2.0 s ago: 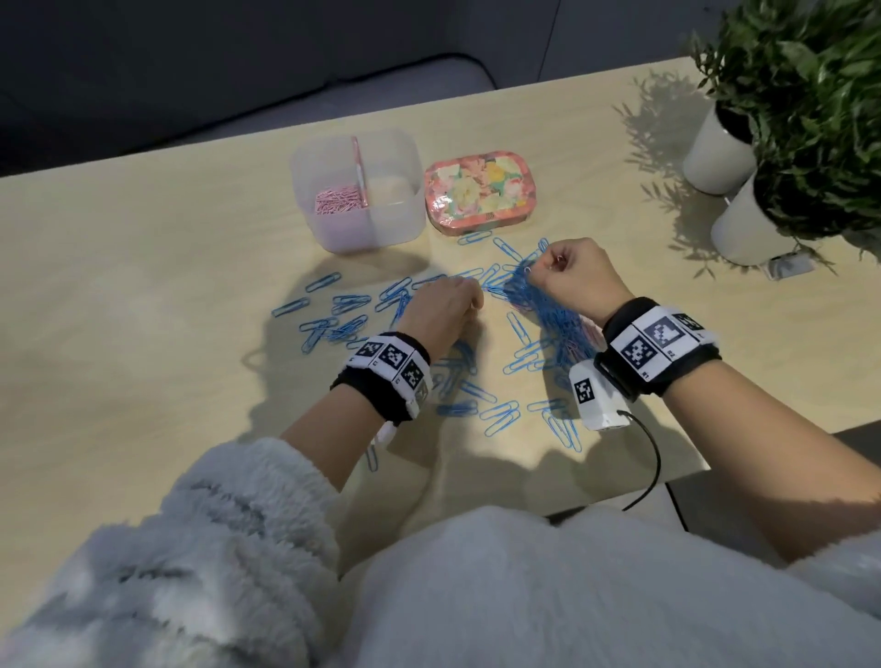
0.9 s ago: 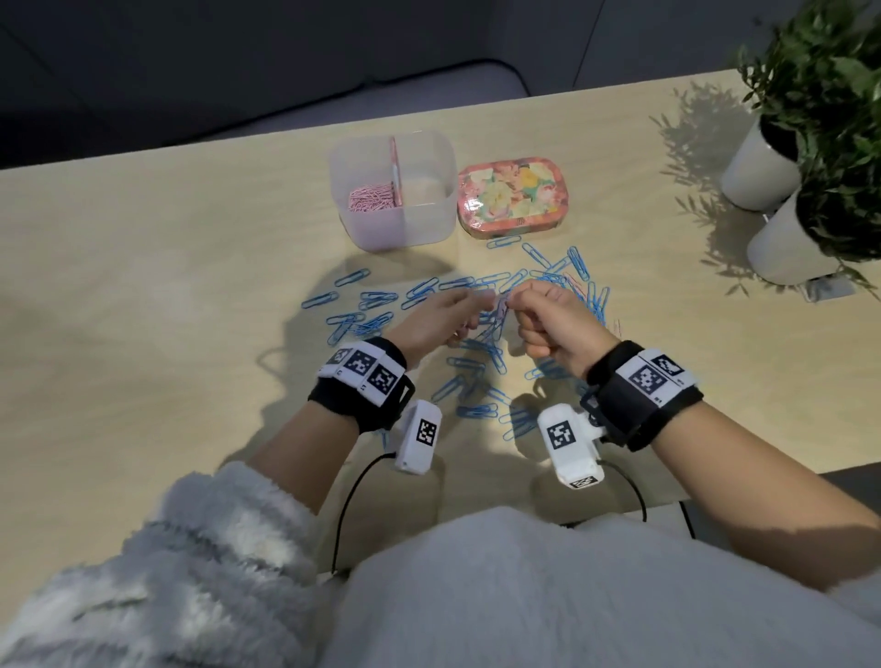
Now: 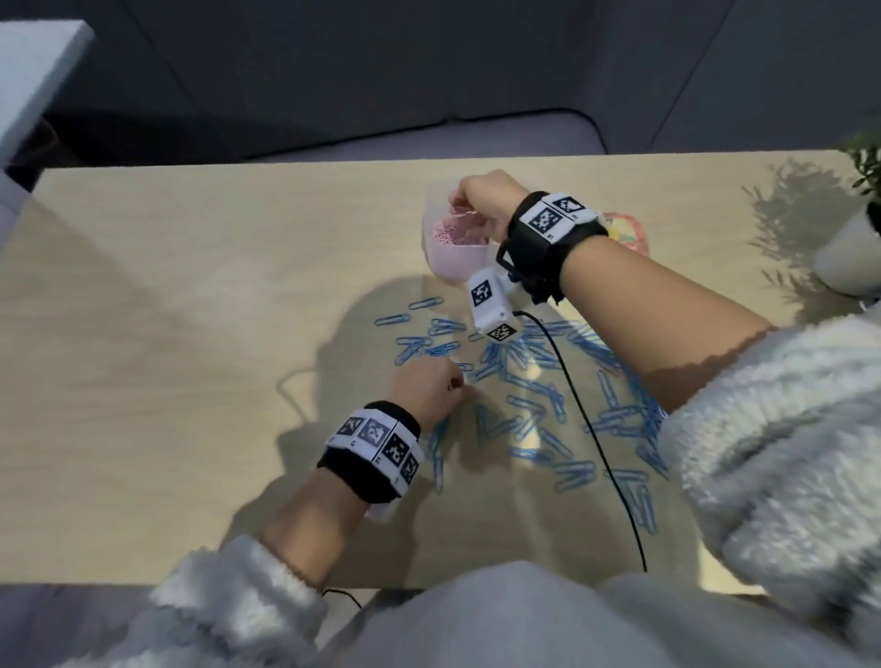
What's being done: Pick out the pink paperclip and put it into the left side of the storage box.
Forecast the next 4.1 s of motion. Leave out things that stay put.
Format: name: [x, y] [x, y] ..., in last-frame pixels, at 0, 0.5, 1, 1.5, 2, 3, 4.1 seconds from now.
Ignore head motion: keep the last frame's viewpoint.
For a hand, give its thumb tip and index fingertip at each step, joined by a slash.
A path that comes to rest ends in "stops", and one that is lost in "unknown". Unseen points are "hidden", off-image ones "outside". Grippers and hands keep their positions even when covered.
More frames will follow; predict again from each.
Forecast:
blue paperclip: hidden hidden [666, 428] [709, 432] [723, 450] hidden hidden
left hand: [466, 380]/[455, 389] [464, 209]/[459, 208] [579, 358]/[578, 361] [614, 421]/[607, 413] [639, 444]/[626, 434] [653, 401]/[667, 392] [687, 386]/[688, 387]
right hand: [459, 201]/[452, 200] [593, 249]/[580, 253] [663, 461]/[667, 460] [713, 441]/[728, 447] [725, 404]/[714, 410] [705, 412]/[692, 405] [713, 416]/[733, 426]

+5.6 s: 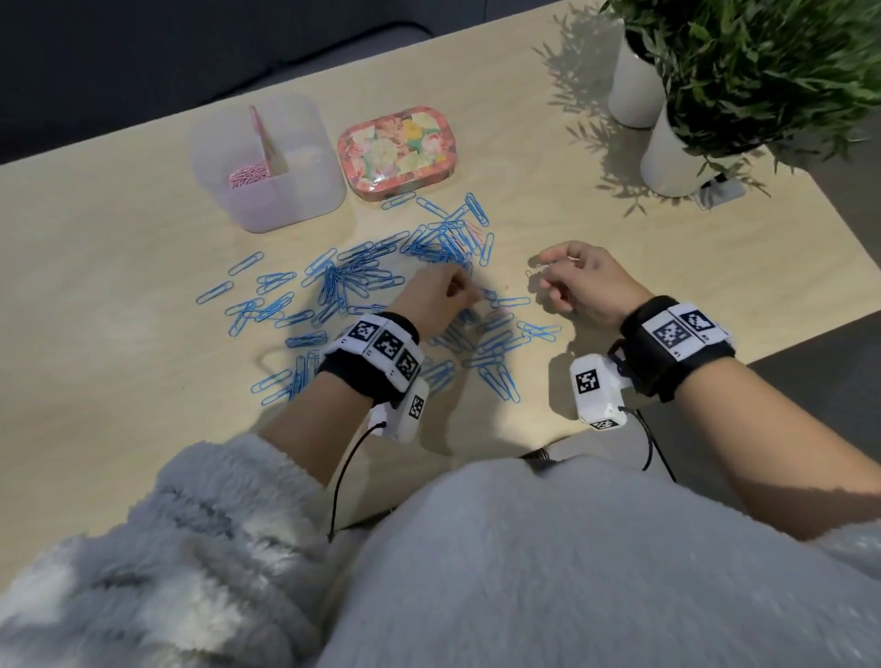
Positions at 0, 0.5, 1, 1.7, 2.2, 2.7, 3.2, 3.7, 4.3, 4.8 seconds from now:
pink paperclip: hidden hidden [489, 243] [226, 138] hidden hidden hidden hidden hidden hidden
left hand: [479, 290]/[467, 297] [425, 271]/[430, 288] [292, 176]/[310, 183] [245, 257]/[251, 239] [389, 312]/[402, 313] [401, 343]/[406, 342] [417, 276]/[419, 274] [377, 261]/[389, 262] [447, 263]/[441, 255] [460, 258]/[449, 260]
right hand: [552, 277]/[541, 267] [496, 311]/[494, 309] [480, 224]/[467, 224] [217, 105]/[206, 99] [470, 200]/[450, 196] [496, 307]/[487, 294] [458, 299]/[464, 292] [524, 274]/[514, 277] [493, 270]/[489, 272] [500, 247]/[495, 252]

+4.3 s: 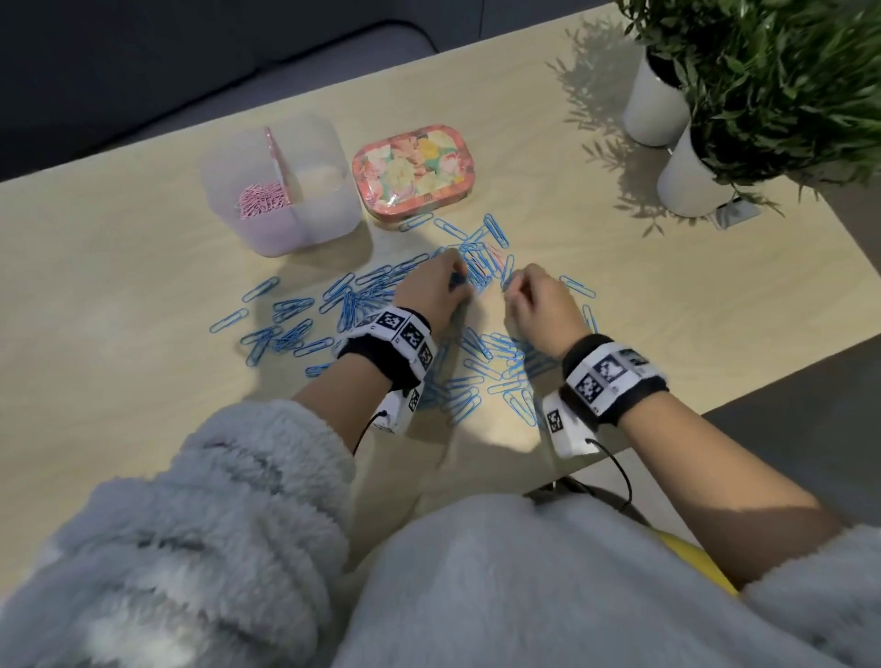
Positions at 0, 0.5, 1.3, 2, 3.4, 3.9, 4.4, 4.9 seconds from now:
left hand: [469, 288]/[462, 279] [483, 283]/[470, 285] [462, 283]/[459, 278] [451, 269]/[443, 267] [465, 280]/[465, 279] [476, 262]/[469, 256] [435, 240]/[434, 253] [207, 136]/[230, 143]
right hand: [516, 295]/[511, 296] [521, 269]/[514, 273] [506, 260]/[500, 259] [489, 272]/[501, 275] [461, 274]/[481, 289] [509, 262]/[499, 250] [516, 266]/[509, 272] [447, 244]/[447, 251]

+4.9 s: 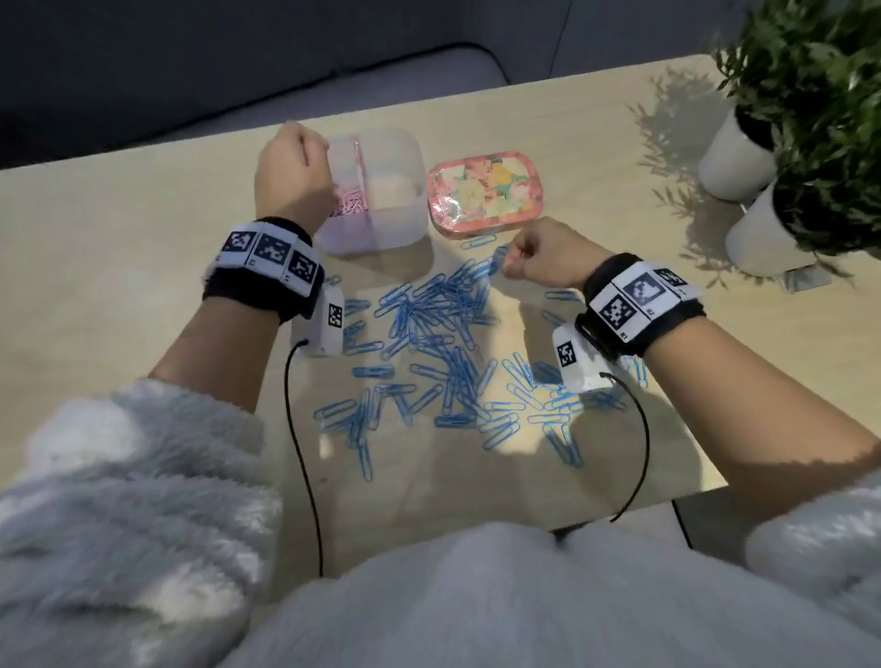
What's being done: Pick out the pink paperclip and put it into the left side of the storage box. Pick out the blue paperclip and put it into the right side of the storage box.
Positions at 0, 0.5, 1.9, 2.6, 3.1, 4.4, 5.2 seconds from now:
bunch of blue paperclips: hidden hidden hidden [414, 317] [410, 188] [394, 191] [394, 191]
bunch of blue paperclips: hidden hidden hidden hidden hidden [508, 255] [478, 273]
left hand: [306, 139]/[323, 147] [327, 195]/[344, 183] [321, 309]/[302, 283] [391, 322]/[397, 311] [381, 320]/[386, 307] [455, 302]/[425, 288] [435, 316]/[438, 308]
right hand: [510, 269]/[508, 276] [474, 353]/[488, 356] [529, 264]/[526, 239] [431, 318]/[422, 308] [433, 201]/[435, 200] [502, 269]/[509, 258] [480, 281]/[482, 283]

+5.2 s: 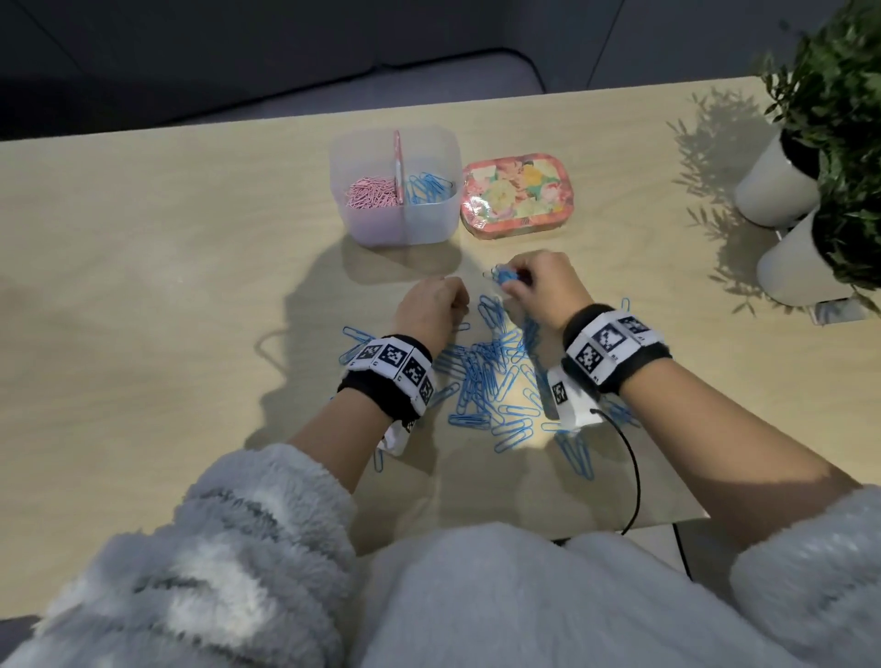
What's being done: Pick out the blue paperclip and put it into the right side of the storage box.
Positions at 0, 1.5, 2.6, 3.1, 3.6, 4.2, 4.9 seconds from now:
bunch of blue paperclips: hidden hidden [415, 350] [414, 354] [440, 150] hidden hidden
bunch of blue paperclips: hidden hidden [382, 356] [391, 360] [398, 357] [413, 230] hidden
left hand: [457, 314]/[461, 306] [439, 168]/[447, 160] [380, 372]/[371, 343] [383, 360]/[384, 354] [379, 356]/[381, 345] [405, 235]/[401, 228] [383, 411]/[362, 369]
right hand: [506, 284]/[507, 286] [492, 323]/[486, 313] [442, 356]/[402, 327] [434, 346]/[431, 343] [434, 161]/[449, 171] [481, 242]/[466, 243] [421, 374]/[427, 336]

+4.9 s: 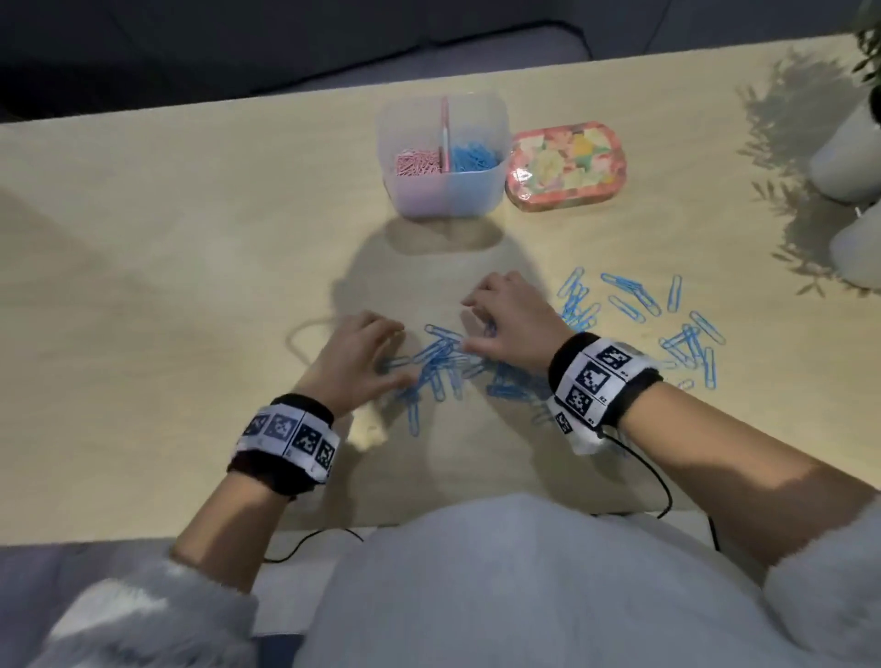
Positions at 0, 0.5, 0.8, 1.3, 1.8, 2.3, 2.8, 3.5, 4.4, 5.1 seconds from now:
bunch of blue paperclips: [446, 344] [426, 359] [449, 348] [489, 117] hidden hidden hidden hidden hidden hidden
bunch of blue paperclips: [418, 375] [404, 367] [418, 351] [423, 304] [487, 136] hidden hidden hidden hidden hidden
bunch of blue paperclips: hidden hidden hidden hidden hidden hidden hidden [507, 379] [499, 349] [476, 106]
left hand: [422, 377]/[402, 337] [406, 377]/[405, 357] [412, 359]/[411, 346] [420, 311]/[418, 302] [481, 140]/[478, 128] [408, 359]/[401, 345] [416, 362]/[418, 355] [486, 363]/[477, 342] [465, 152]/[465, 150] [439, 295]/[462, 294]
right hand: [460, 344]/[467, 307] [435, 355]/[432, 344] [461, 342]/[458, 334] [493, 119]/[498, 119] [544, 162]/[522, 164] [497, 311]/[510, 295] [480, 329]/[471, 322] [502, 401]/[501, 356] [494, 346]/[503, 320] [482, 117]/[493, 120]

